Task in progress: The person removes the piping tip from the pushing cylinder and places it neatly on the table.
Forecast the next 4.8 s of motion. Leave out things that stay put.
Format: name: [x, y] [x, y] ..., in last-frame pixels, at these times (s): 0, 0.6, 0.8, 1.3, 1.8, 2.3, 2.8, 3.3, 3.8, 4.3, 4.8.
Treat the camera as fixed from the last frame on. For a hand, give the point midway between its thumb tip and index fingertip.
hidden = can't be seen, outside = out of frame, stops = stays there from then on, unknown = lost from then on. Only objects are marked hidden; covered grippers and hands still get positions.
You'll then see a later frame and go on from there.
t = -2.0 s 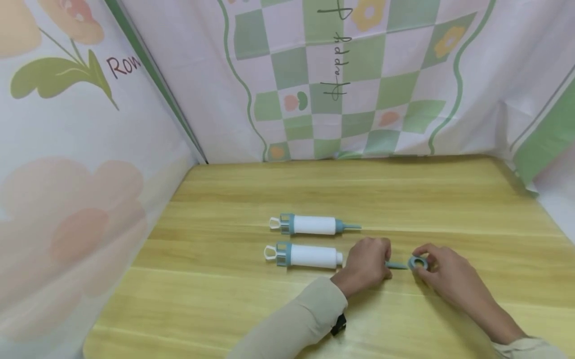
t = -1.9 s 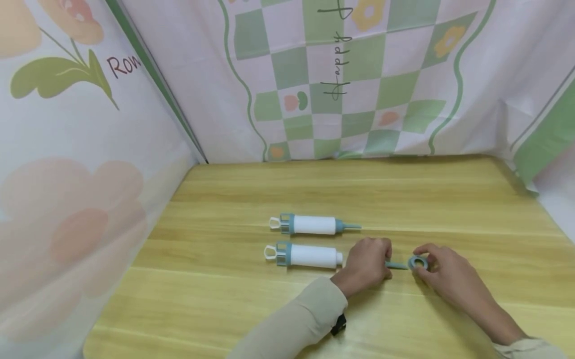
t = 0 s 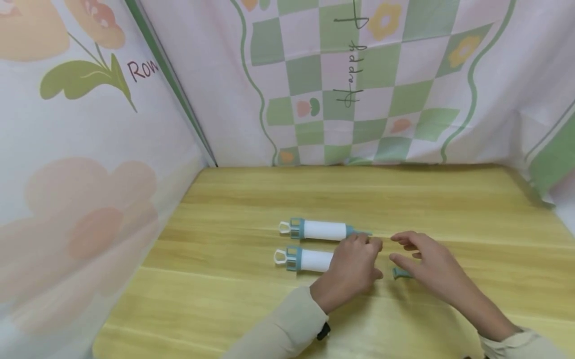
left hand: [392, 263] [363, 243] [349, 234] [314, 220] [297, 216] [298, 219] [304, 222] [308, 225] [311, 227] stops
right hand: [402, 246] [389, 240] [388, 236] [386, 230] [389, 229] [387, 226] [380, 228] [371, 229] [362, 230] stops

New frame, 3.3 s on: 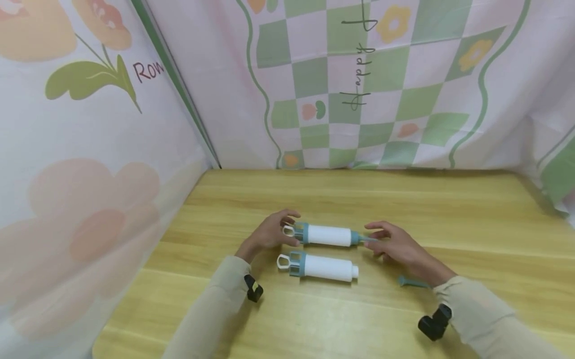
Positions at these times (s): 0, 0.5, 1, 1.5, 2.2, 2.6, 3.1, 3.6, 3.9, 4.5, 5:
white piping cylinder with teal handle: [323, 235] [323, 235] [326, 232] [326, 231] [332, 228] [340, 226] [350, 225] [354, 232] [352, 235] stops
teal screw ring: [355, 238] [355, 238] [355, 237] [356, 237] [360, 231] [366, 228] [372, 228] [375, 232] [374, 235] stops
teal piping tip: [367, 239] [367, 239] [367, 239] [368, 237] [372, 231] [380, 229] [387, 229] [391, 233] stops
left hand: [312, 230] [316, 231] [317, 233] [319, 232] [321, 228] [324, 225] [325, 223] [328, 227] [327, 230] stops
right hand: [377, 234] [368, 236] [367, 237] [368, 236] [372, 229] [378, 226] [384, 225] [388, 229] [387, 233] stops

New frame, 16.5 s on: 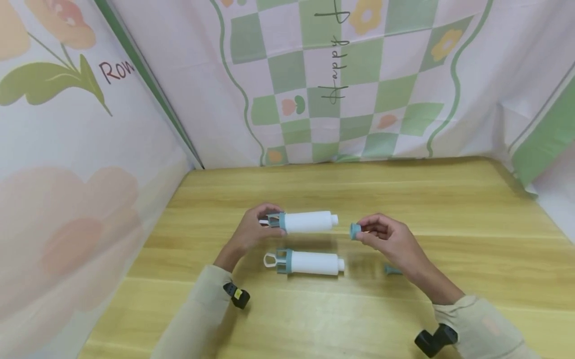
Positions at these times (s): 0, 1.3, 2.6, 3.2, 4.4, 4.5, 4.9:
teal screw ring: [356, 231] [354, 232] [352, 234] [350, 233] [348, 235] stops
left hand: [296, 222] [301, 222] [299, 225] [288, 220] [293, 227] [296, 229] [309, 235]

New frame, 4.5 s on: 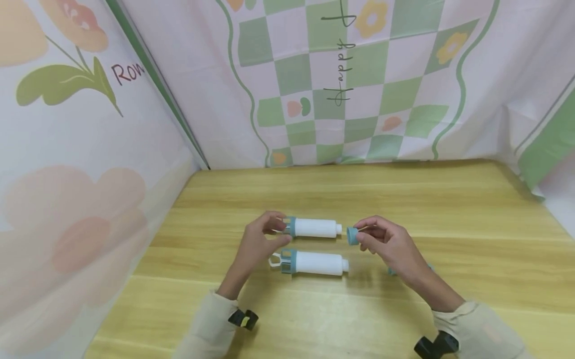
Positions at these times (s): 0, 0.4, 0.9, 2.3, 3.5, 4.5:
teal screw ring: [352, 235] [349, 236] [347, 238] [341, 240] [338, 239] [341, 245]
teal piping tip: hidden hidden hidden hidden [348, 241] [332, 243]
left hand: [301, 228] [314, 235] [331, 238] [354, 242] [347, 240] [351, 244]
right hand: [369, 231] [366, 231] [364, 234] [357, 236] [366, 240] [362, 244]

